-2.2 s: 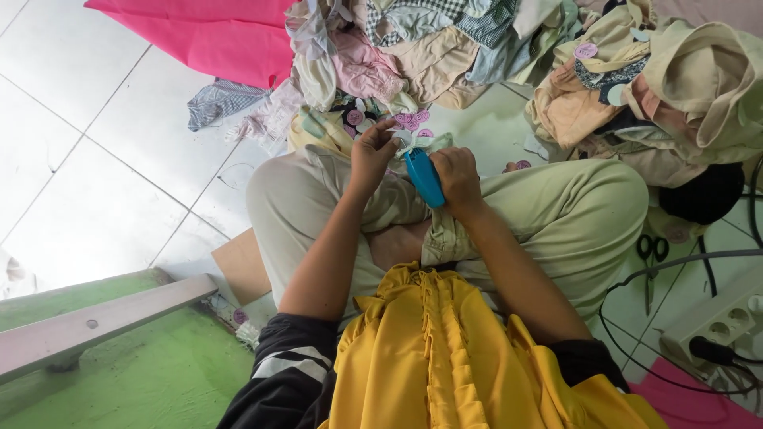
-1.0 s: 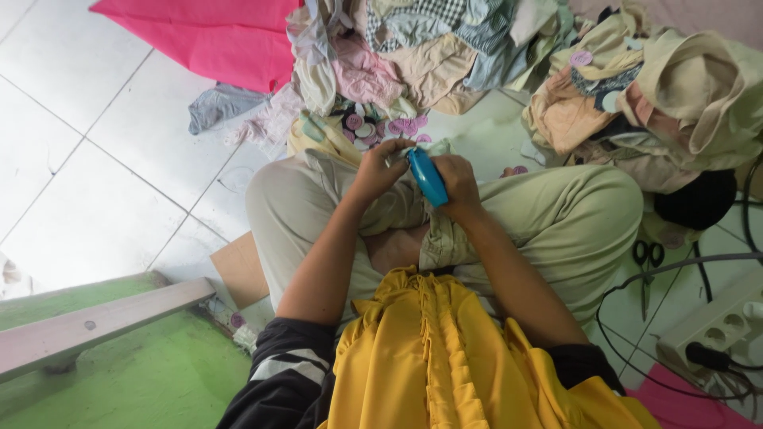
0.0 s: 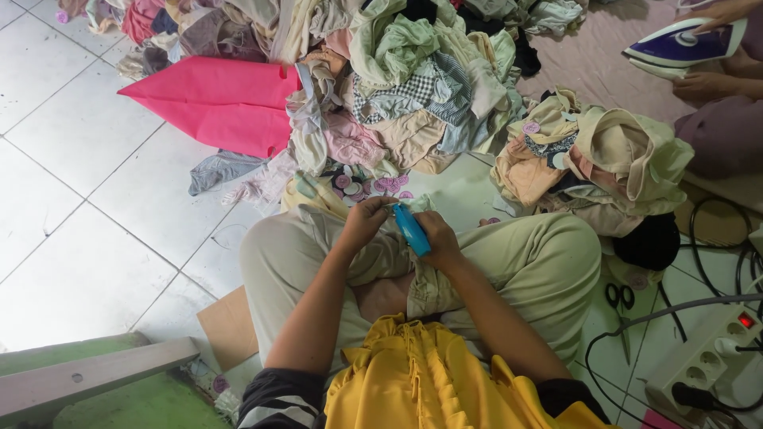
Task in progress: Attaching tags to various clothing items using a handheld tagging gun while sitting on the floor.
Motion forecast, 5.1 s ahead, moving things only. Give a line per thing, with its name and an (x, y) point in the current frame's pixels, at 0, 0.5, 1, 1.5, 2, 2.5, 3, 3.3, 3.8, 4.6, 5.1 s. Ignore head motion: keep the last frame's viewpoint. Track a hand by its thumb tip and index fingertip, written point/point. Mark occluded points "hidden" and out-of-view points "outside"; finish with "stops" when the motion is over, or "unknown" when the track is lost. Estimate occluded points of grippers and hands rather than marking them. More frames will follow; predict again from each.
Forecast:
blue tagging gun: (411, 229) (410, 228) (408, 229) (409, 225) (434, 210) (454, 204) (670, 138) (638, 161) (472, 147) (448, 79) (524, 66)
mint green underwear: (417, 205) (417, 204) (415, 206) (386, 210) (391, 208) (420, 210) (621, 103) (617, 134) stops
black-and-white checkered underwear: (395, 97) (395, 97) (395, 97) (395, 97) (395, 97) (395, 97) (395, 97) (395, 97) (395, 97) (394, 93) (441, 107)
left hand: (381, 215)/(394, 206) (385, 215)/(393, 205) (383, 214)/(391, 203) (362, 198)/(363, 190) (370, 198)/(373, 193) (405, 219)/(405, 212) (397, 224)/(402, 218) (398, 230)/(402, 223) (398, 236)/(401, 229) (393, 220)/(390, 211) (388, 216)/(379, 194)
right hand: (411, 238)/(412, 217) (410, 242)/(411, 215) (406, 242)/(409, 219) (404, 239)/(410, 219) (409, 220)/(414, 211) (425, 207)/(436, 202) (628, 129)/(641, 127) (603, 160)/(631, 154) (450, 144)/(464, 139) (428, 88)/(434, 78) (502, 85)/(508, 49)

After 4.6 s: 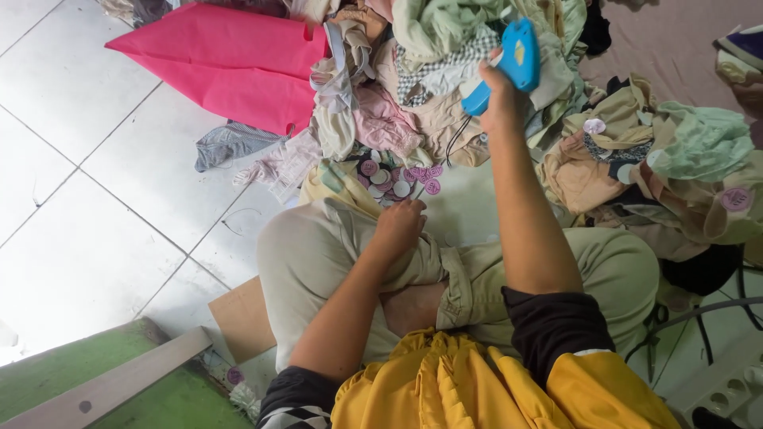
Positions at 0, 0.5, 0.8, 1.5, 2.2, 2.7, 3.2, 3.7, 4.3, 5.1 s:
blue tagging gun: (515, 60) (654, 82) (601, 171) (498, 201) (556, 199) (575, 196) (562, 191) (545, 194) (471, 248) (450, 254)
black-and-white checkered underwear: (444, 72) (519, 119) (492, 240) (455, 208) (462, 212) (473, 226) (473, 229) (465, 225) (444, 219) (467, 225)
left hand: (422, 221)/(420, 209) (416, 214)/(409, 189) (456, 242)/(453, 204) (434, 214)/(440, 189) (409, 210)/(409, 194) (403, 213)/(412, 205) (416, 215)/(414, 226) (409, 220)/(424, 211) (403, 212)/(413, 210) (420, 221)/(424, 211)
right hand: (487, 69)/(496, 55) (616, 105)/(634, 53) (583, 193)/(579, 153) (471, 221)/(486, 202) (552, 201)/(566, 191) (567, 213)/(578, 196) (553, 212)/(568, 193) (532, 212)/(550, 197) (455, 262)/(459, 244) (439, 259)/(442, 244)

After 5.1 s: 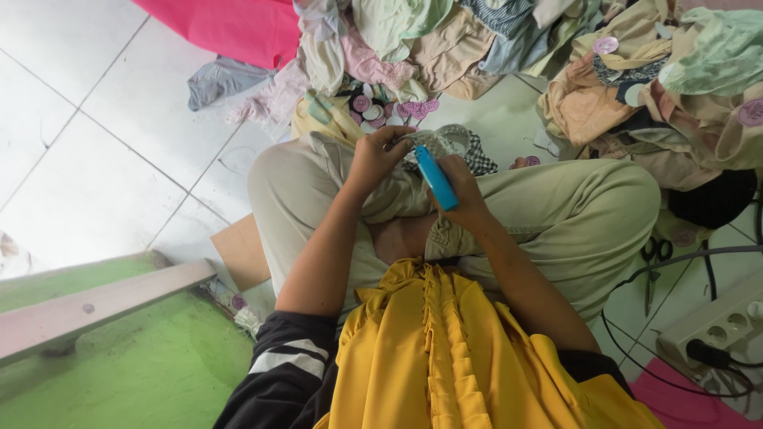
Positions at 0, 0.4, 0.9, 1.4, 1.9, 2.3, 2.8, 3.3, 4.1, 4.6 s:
black-and-white checkered underwear: (455, 149) (455, 153) (447, 151) (422, 155) (421, 154) (422, 153) (448, 150) (448, 155) (438, 153) (439, 151)
left hand: (406, 145)/(410, 135) (417, 149)/(412, 134) (418, 149)/(421, 140) (366, 114)/(374, 102) (382, 129)/(381, 114) (391, 128)/(394, 121) (395, 137)/(394, 116) (399, 112)/(399, 115) (398, 122)/(395, 104) (406, 141)/(408, 119)
right hand: (424, 181)/(428, 167) (419, 179)/(436, 161) (419, 178)/(434, 166) (422, 175)/(433, 160) (411, 190)/(437, 160) (411, 188)/(433, 163) (430, 169)/(434, 152) (419, 174)/(430, 156) (424, 172)/(432, 154) (412, 172)/(426, 153)

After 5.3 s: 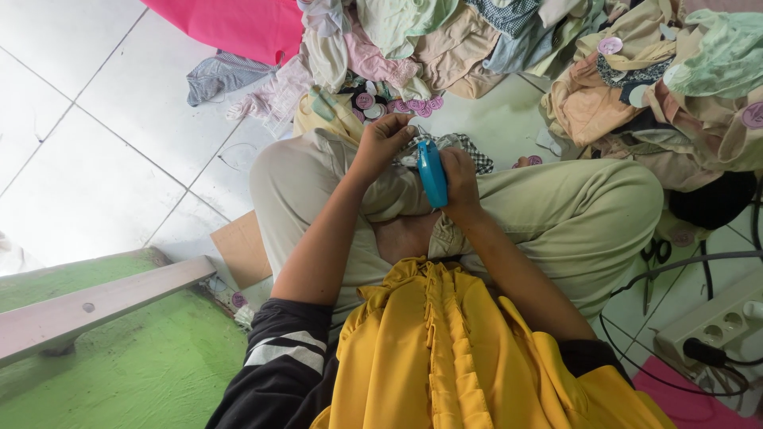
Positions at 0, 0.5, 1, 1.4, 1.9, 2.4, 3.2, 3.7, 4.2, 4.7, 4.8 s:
blue tagging gun: (432, 173) (435, 171) (438, 168) (440, 171) (439, 167) (453, 157) (682, 61) (715, 81) (563, 25) outside outside
black-and-white checkered underwear: (451, 150) (453, 151) (456, 151) (459, 152) (459, 152) (413, 142) (540, 78) (680, 28) stops
blue-grey striped lace underwear: (505, 15) (505, 15) (505, 15) (505, 15) (505, 15) (505, 15) (505, 15) (505, 15) (505, 15) outside outside
round pink paper tag: (409, 118) (421, 126) (423, 134) (424, 137) (419, 134) hidden hidden hidden hidden hidden hidden
left hand: (411, 130)/(416, 127) (412, 135)/(419, 127) (412, 146)/(422, 135) (416, 148)/(426, 140) (413, 144)/(419, 135) (374, 106)/(374, 97) (428, 155)/(436, 141) (417, 156)/(422, 148) (420, 152)/(423, 144) stops
right hand: (422, 172)/(435, 155) (423, 172)/(434, 154) (420, 171)/(433, 156) (421, 169)/(435, 161) (421, 172)/(432, 163) (431, 163)/(439, 158) (634, 46)/(624, 50) (670, 79)/(702, 73) (536, 21)/(555, 16) outside outside

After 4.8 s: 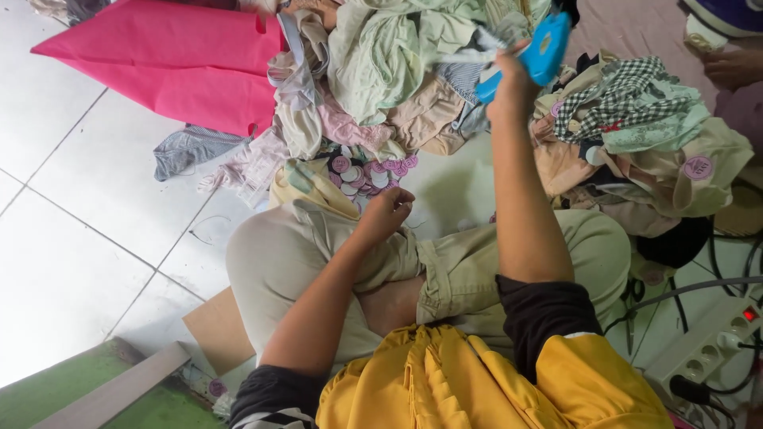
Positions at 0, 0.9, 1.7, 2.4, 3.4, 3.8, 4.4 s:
blue tagging gun: (539, 54) (540, 137) (498, 183) (520, 181) (436, 228) (419, 232) (419, 230)
blue-grey striped lace underwear: (467, 68) (426, 177) (419, 193) (424, 194) (401, 206) (405, 202) (405, 199)
left hand: (407, 209)/(409, 200) (390, 194)/(386, 183) (373, 193)/(377, 168) (374, 196)/(373, 177) (387, 191)/(395, 199) (390, 192)/(395, 196) (393, 202)/(396, 192)
right hand: (505, 57)/(520, 43) (502, 131)/(519, 125) (456, 202)/(466, 186) (499, 182)/(503, 173) (417, 236)/(432, 213) (414, 246)/(420, 218) (415, 245)/(420, 217)

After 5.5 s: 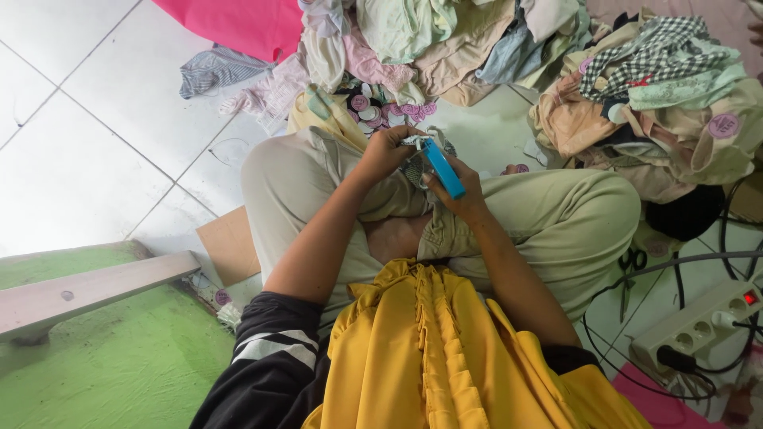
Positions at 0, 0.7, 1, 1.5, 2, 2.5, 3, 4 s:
blue tagging gun: (442, 168) (442, 171) (441, 165) (452, 163) (453, 163) (451, 162) (471, 158) outside
blue-grey striped lace underwear: (421, 153) (419, 153) (418, 151) (411, 145) (411, 150) (405, 147) (410, 150) (728, 74)
left hand: (412, 151)/(422, 140) (410, 152)/(422, 139) (412, 149)/(422, 136) (393, 127)/(396, 115) (405, 132)/(407, 123) (389, 121)/(395, 108) (397, 133)/(402, 119) (416, 161)/(424, 153)
right hand: (421, 177)/(431, 168) (421, 174)/(437, 171) (421, 177)/(430, 173) (432, 171)/(433, 171) (435, 170)/(433, 171) (432, 171)/(431, 171) (438, 168)/(442, 157) outside

